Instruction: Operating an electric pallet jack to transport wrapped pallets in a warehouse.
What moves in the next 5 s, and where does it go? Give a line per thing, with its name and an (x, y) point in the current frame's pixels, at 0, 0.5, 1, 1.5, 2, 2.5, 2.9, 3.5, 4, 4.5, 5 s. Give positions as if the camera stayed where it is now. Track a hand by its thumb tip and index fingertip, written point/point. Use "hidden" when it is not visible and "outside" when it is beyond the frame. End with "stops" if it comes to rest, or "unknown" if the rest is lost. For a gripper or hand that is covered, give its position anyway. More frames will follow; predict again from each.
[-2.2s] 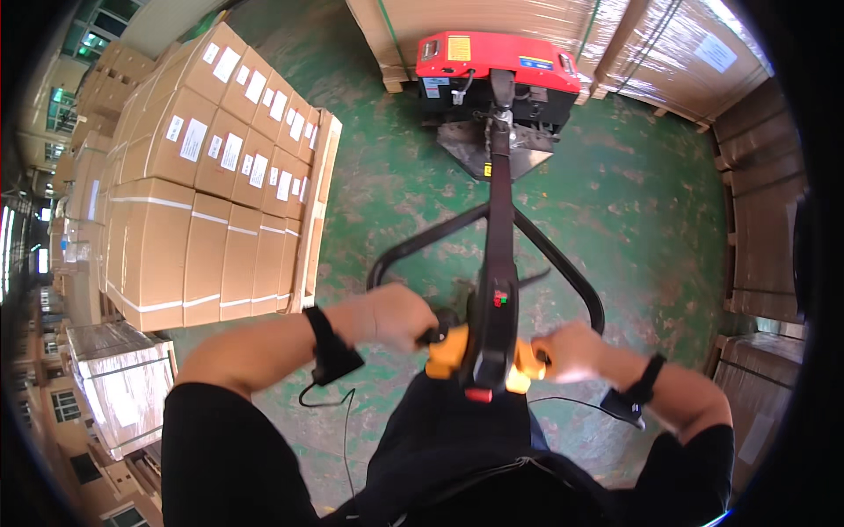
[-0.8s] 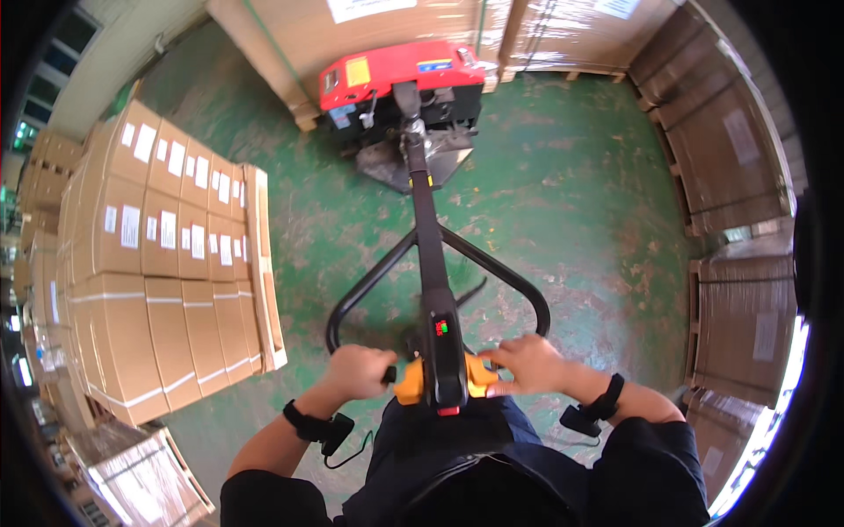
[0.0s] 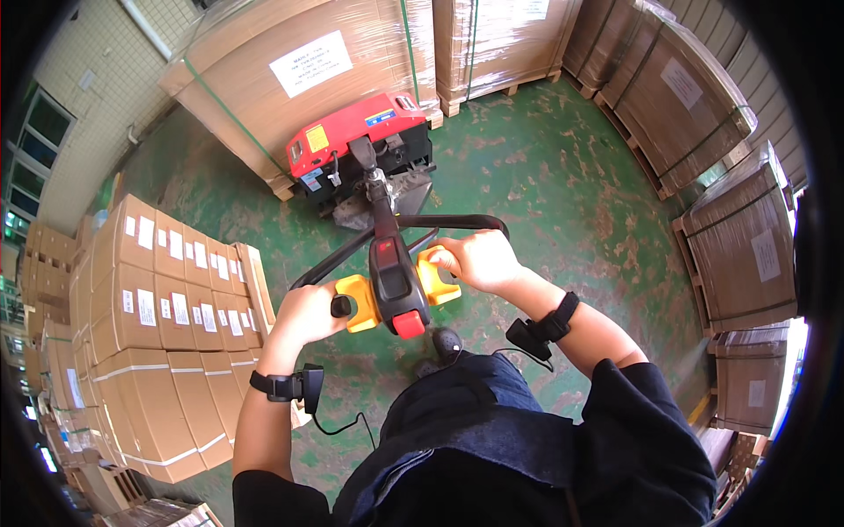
red electric pallet jack: (376, 187) (353, 154) (304, 157) (357, 121) (347, 130) (336, 130) (314, 162) (372, 194) (399, 248) (430, 310) (438, 450)
large wrapped carton pallet with green straps: (310, 69) (298, 55) (254, 77) (314, 57) stops
left hand: (348, 317)/(341, 294) (336, 256)/(339, 236) (340, 255)/(343, 233) (342, 255)/(341, 232) (342, 253)/(342, 231) (342, 247)/(344, 222) (338, 219)/(339, 184) (489, 493)/(477, 494) (620, 453)/(614, 455) (608, 464)/(602, 466) (600, 484)/(594, 487)
right hand: (432, 261)/(439, 249) (416, 222)/(430, 204) (418, 214)/(425, 200) (426, 203)/(435, 212) (414, 189)/(425, 196) (422, 175)/(426, 175) (443, 155)/(435, 161) (388, 146)/(397, 132) (317, 333)/(320, 322) (408, 287)/(408, 283) (462, 460)/(468, 430)

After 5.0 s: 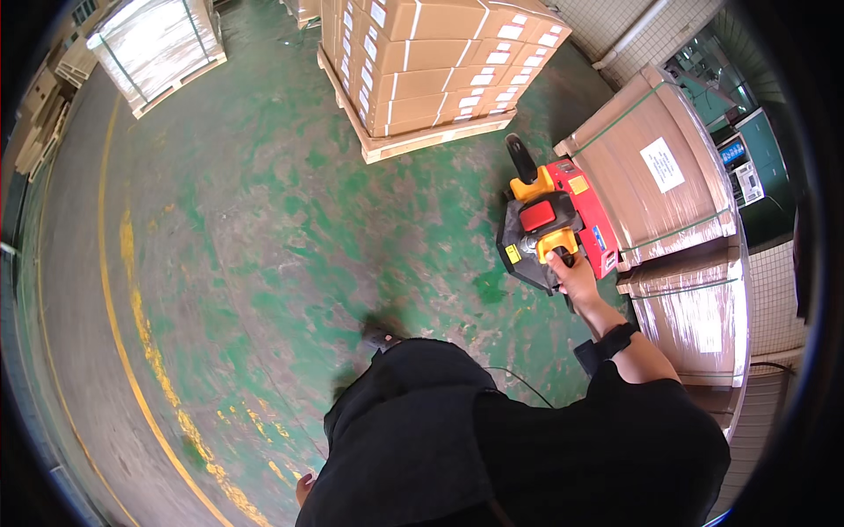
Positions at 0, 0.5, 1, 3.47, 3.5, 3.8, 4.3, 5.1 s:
red electric pallet jack: (547, 235) (470, 292) (380, 310) (54, 212) (54, 208) (53, 194) (58, 176) (56, 140)
left hand: (317, 479)/(308, 474) (278, 515)/(272, 510) (200, 488)/(197, 482) unknown
right hand: (549, 253)/(554, 261) (477, 284)/(497, 291) (394, 304)/(423, 313) (50, 192)/(49, 203) (50, 188)/(50, 199) (53, 177)/(52, 187) (54, 168)/(54, 176) (54, 129)/(52, 136)

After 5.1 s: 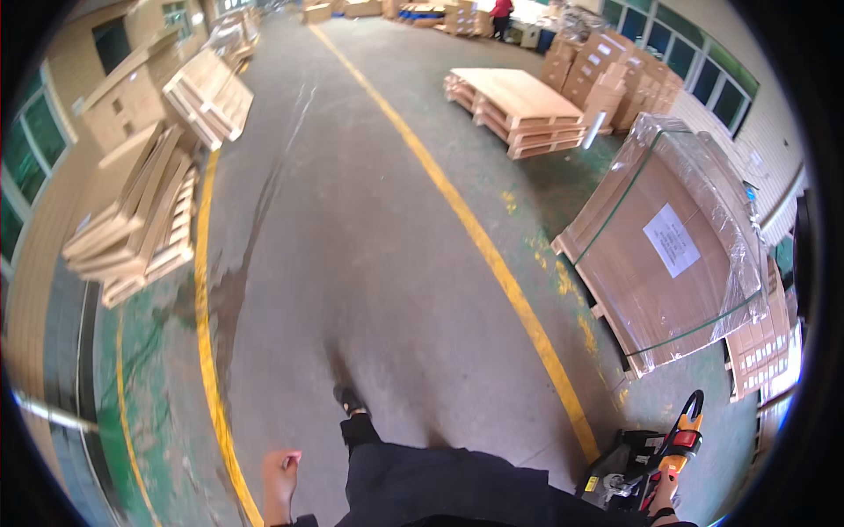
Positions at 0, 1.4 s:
red electric pallet jack: (640, 477) (450, 215)
left hand: (294, 458)/(296, 454) (270, 129)/(271, 128)
right hand: (668, 463)/(664, 476) (458, 207)/(459, 227)

